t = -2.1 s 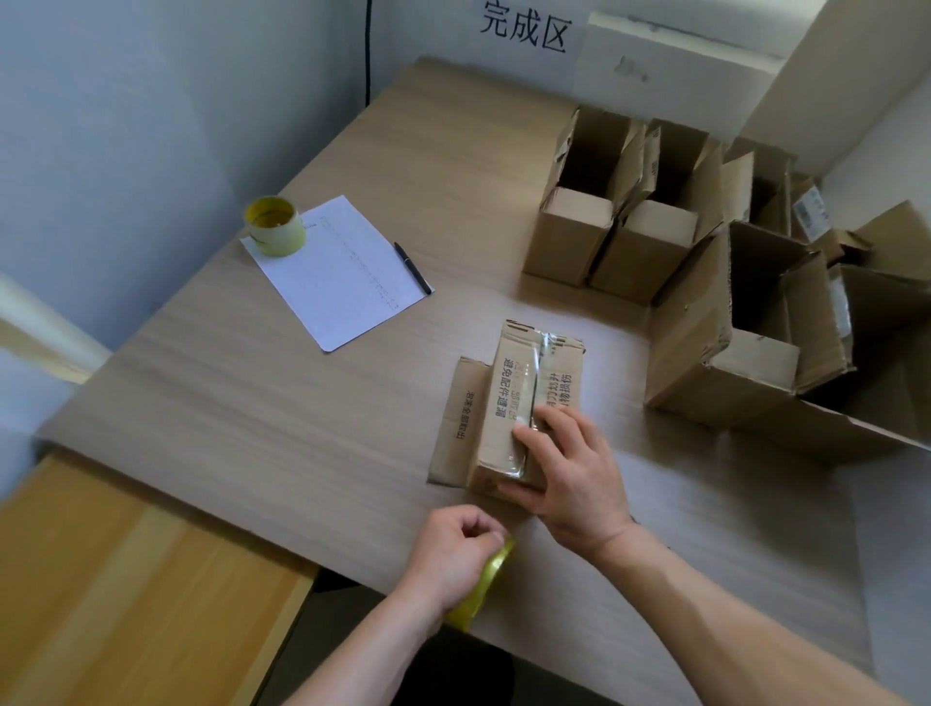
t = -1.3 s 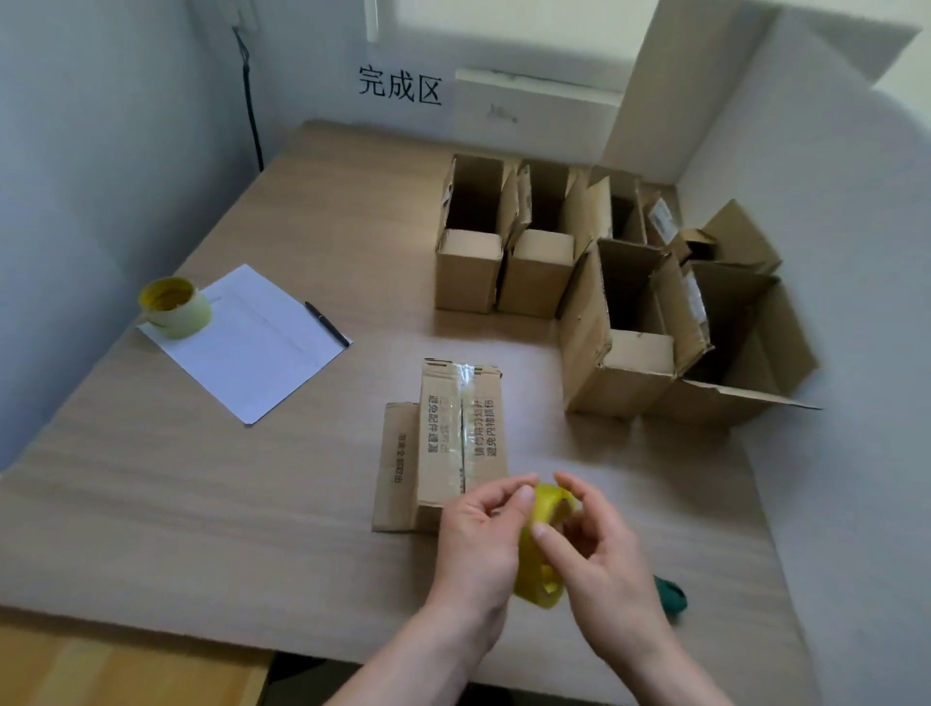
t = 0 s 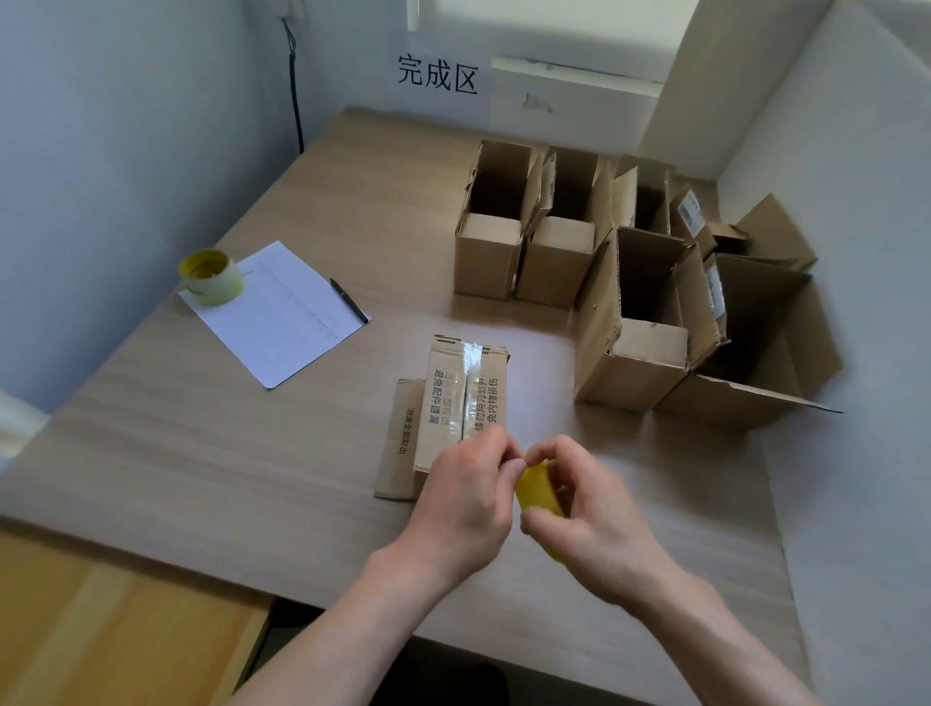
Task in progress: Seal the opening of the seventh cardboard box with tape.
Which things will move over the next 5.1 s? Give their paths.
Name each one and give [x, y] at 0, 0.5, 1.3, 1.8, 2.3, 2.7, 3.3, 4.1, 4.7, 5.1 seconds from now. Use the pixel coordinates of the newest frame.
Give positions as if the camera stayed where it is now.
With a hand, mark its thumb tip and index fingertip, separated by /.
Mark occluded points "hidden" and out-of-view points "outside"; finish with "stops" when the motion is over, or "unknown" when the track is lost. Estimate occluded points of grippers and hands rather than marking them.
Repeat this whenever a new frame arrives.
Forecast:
small printed cardboard box: [460, 408] [460, 408] [460, 408] [473, 403] [469, 400] [458, 403] [423, 513] [421, 548] [427, 543] [428, 546]
narrow yellow tape roll: [543, 502] [560, 499] [519, 476] [508, 476] [506, 486] [522, 500] [558, 452] [526, 435] [529, 421] [533, 413]
green utility knife: [653, 560] [653, 560] [653, 560] [653, 560] [653, 560] [653, 560] [653, 560] [653, 560] [620, 528] [595, 491]
left hand: [520, 457]/[517, 466] [435, 481]/[441, 493] [397, 459]/[402, 464] [453, 468]/[466, 422] [484, 483]/[501, 428] [485, 495]/[490, 464] [519, 477]/[543, 434] [502, 463]/[514, 449] [502, 447]/[513, 438] [505, 441]/[515, 434]
right hand: [527, 514]/[516, 465] [531, 502]/[533, 441] [491, 468]/[499, 418] [481, 488]/[480, 437] [471, 490]/[484, 437] [520, 520]/[514, 496] [545, 474]/[550, 450] [524, 467]/[527, 434] [621, 584]/[637, 569] [603, 548]/[587, 517]

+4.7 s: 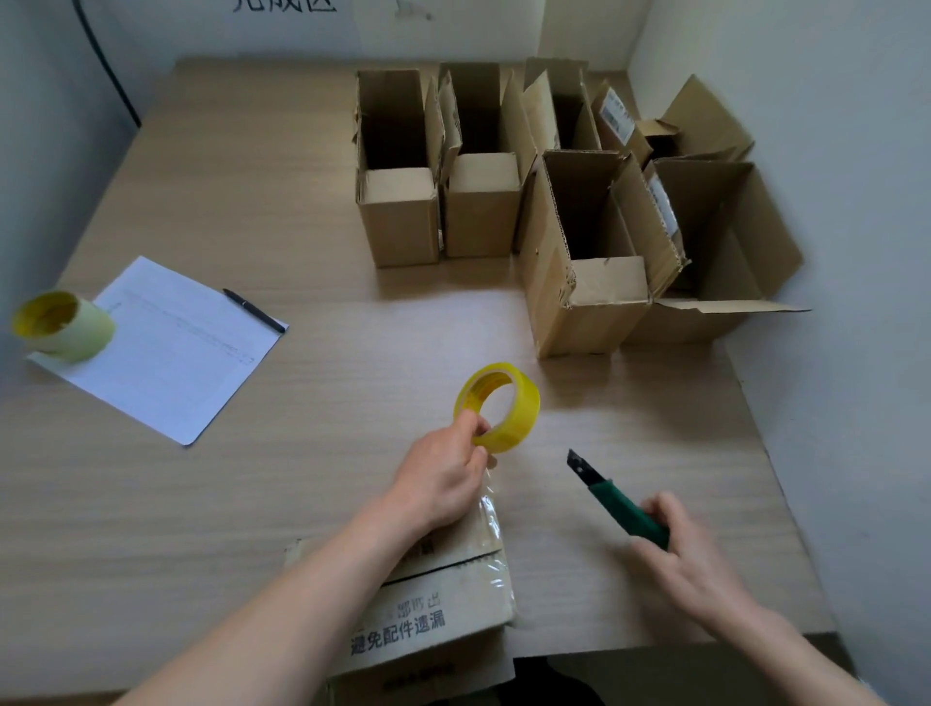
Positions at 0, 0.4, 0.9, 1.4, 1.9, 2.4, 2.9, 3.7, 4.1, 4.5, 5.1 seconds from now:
small printed cardboard box: [422, 585] [424, 590] [427, 589] [423, 615] [435, 511] [397, 476] [397, 479] [390, 488] [380, 476] [380, 485] [392, 445]
narrow yellow tape roll: [498, 408] [500, 399] [507, 398] [492, 421] [555, 316] [508, 354] [511, 391] [512, 365] [517, 411] [531, 412] [463, 416]
green utility knife: [623, 504] [599, 500] [566, 494] [609, 493] [640, 526] stops
left hand: [476, 446]/[486, 431] [478, 440]/[487, 428] [484, 439]/[493, 427] [472, 461]/[480, 447] [516, 371]/[527, 347] [491, 392]/[498, 375] [490, 408]/[496, 387] [506, 451]/[498, 406] [489, 441]/[501, 402] [452, 386]/[440, 350] [401, 470]/[348, 429]
right hand: [630, 544]/[643, 526] [611, 531]/[586, 503] [577, 501]/[553, 486] [595, 508]/[612, 462] [484, 459]/[486, 447] [520, 428]/[548, 381] [511, 406]/[491, 380] [517, 373]/[515, 381] [518, 405]/[509, 405] [528, 398]/[523, 399] [458, 425]/[453, 428]

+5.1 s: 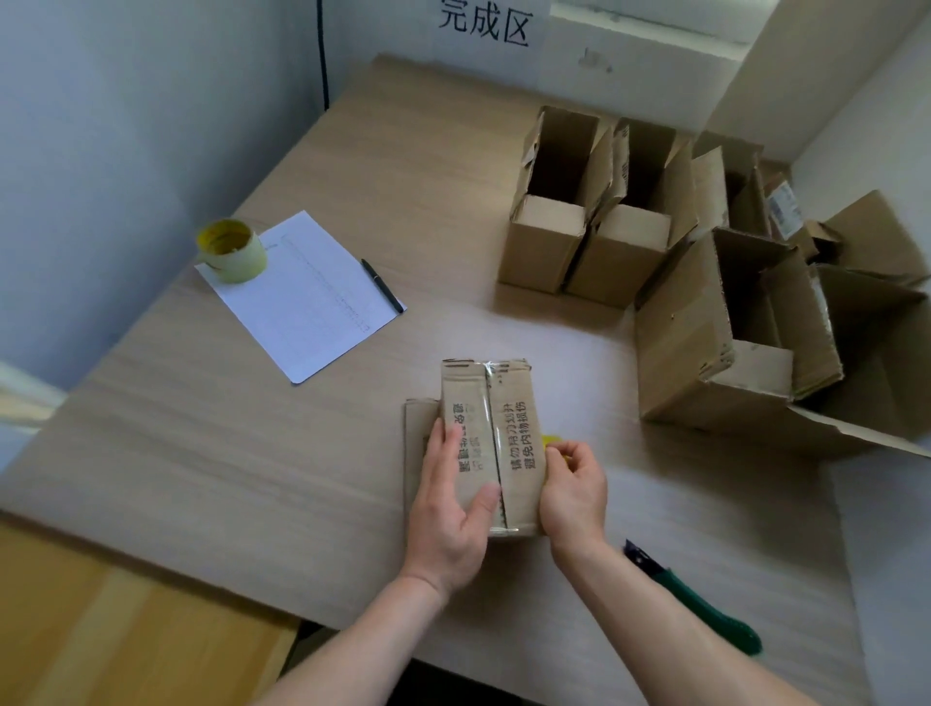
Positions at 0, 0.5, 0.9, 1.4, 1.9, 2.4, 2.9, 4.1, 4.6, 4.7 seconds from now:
small printed cardboard box: [487, 448] [493, 443] [506, 458] [507, 403] [538, 387] stops
narrow yellow tape roll: [553, 445] [557, 447] [584, 503] [649, 496] [628, 483] [585, 548] [578, 585] [628, 478] [613, 429] [608, 430]
left hand: [494, 475]/[455, 420] [501, 477]/[456, 424] [472, 473]/[490, 410] [485, 391]/[512, 375] [501, 444]/[527, 384] [562, 535]/[565, 529] [549, 535]/[555, 510] [495, 460]/[502, 464] [480, 433]/[489, 435] [483, 430]/[490, 431]
right hand: [545, 452]/[540, 453] [548, 454]/[545, 455] [608, 473]/[603, 472] [664, 469]/[661, 469] [626, 466]/[623, 474] [548, 536]/[550, 541] [553, 529]/[550, 553] [600, 474]/[603, 438] [578, 438]/[578, 403] [576, 438]/[576, 403]

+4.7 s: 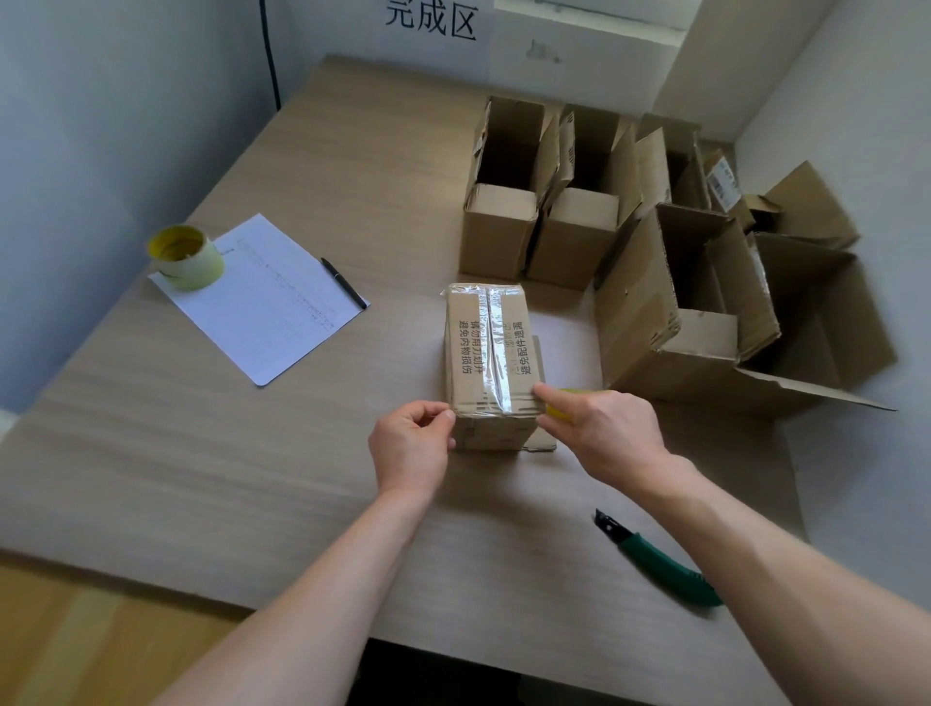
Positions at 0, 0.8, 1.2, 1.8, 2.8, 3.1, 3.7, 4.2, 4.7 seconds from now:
small printed cardboard box: [492, 365] [500, 358] [481, 390] [484, 404] [469, 414] stops
narrow yellow tape roll: [567, 403] [568, 400] [565, 435] [571, 459] [569, 401] [567, 390] [567, 401] stops
green utility knife: [659, 562] [659, 562] [659, 562] [659, 562] [659, 562] [659, 562] [644, 555] [583, 518] [556, 501]
left hand: [447, 414]/[453, 414] [499, 406]/[502, 372] [490, 431]/[487, 418] [524, 477]/[531, 406] [542, 445]/[549, 389] [544, 439]/[546, 402] [537, 432]/[540, 411] stops
right hand: [537, 413]/[536, 381] [535, 422]/[540, 391] [519, 472]/[529, 436] [567, 494]/[585, 483] [537, 431]/[563, 423] [547, 440]/[577, 431] [642, 585]/[653, 575] [569, 522]/[580, 534] [548, 512]/[557, 505]

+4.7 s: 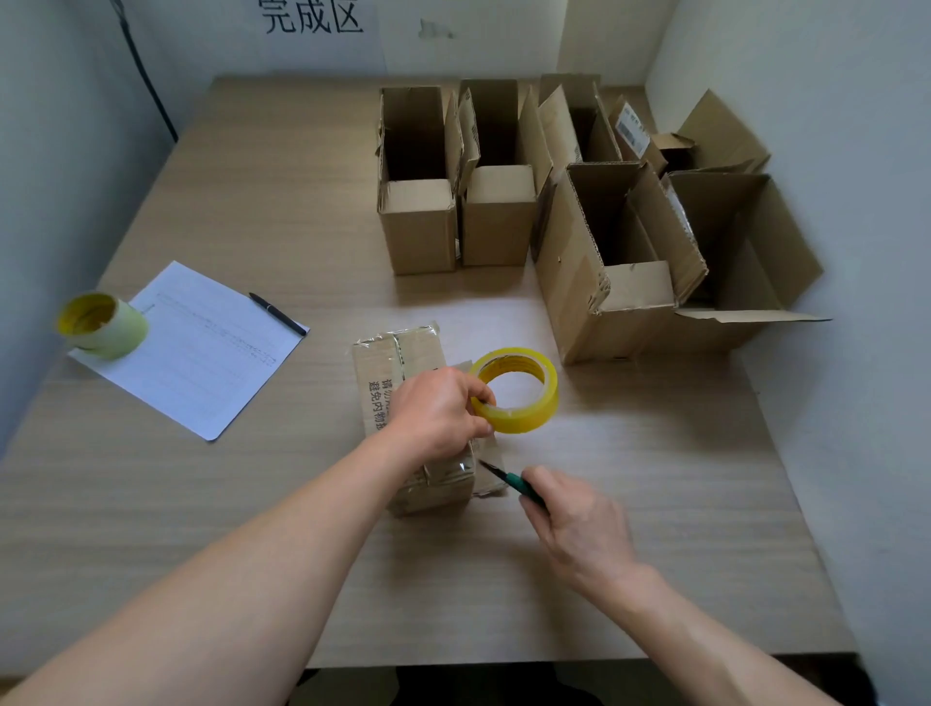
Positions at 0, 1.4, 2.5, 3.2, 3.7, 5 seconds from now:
small printed cardboard box: [416, 419] [407, 408] [397, 420] [411, 427] [408, 420] [420, 433]
narrow yellow tape roll: [514, 389] [518, 349] [483, 449] [579, 538] [575, 545] [575, 545]
green utility knife: [524, 488] [624, 519] stops
left hand: [496, 426]/[494, 406] [479, 446]/[470, 409] [374, 439]/[362, 409] [381, 439]/[377, 410] [383, 440]/[359, 402] [380, 332]/[382, 356]
right hand: [521, 499]/[529, 490] [496, 386]/[494, 384] [485, 415]/[491, 428] [538, 588]/[542, 548] [419, 446]/[419, 410] [435, 330]/[432, 357]

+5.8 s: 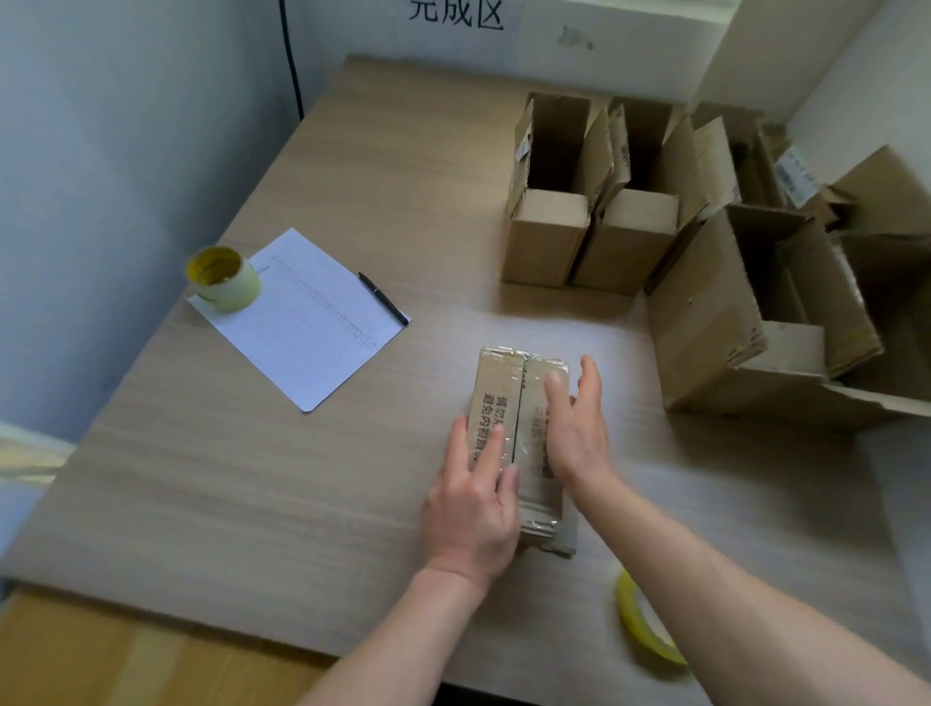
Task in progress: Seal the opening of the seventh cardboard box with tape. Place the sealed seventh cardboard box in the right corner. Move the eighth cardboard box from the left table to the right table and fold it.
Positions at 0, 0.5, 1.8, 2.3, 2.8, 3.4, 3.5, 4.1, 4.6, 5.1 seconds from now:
small printed cardboard box: [519, 447] [520, 449] [549, 415] [625, 332] [676, 284] [639, 358] [639, 358] hidden hidden hidden
left hand: [511, 469]/[500, 432] [510, 445]/[464, 384] [529, 410]/[511, 403] [594, 344]/[579, 333] [618, 309]/[587, 294] [330, 429]/[309, 413] [244, 519]/[220, 501] unknown
right hand: [552, 371]/[576, 351] [538, 447]/[591, 391] [592, 400]/[558, 399] [650, 338]/[674, 278] [684, 317]/[678, 279] [404, 410]/[395, 380] [334, 467]/[323, 431] outside unknown

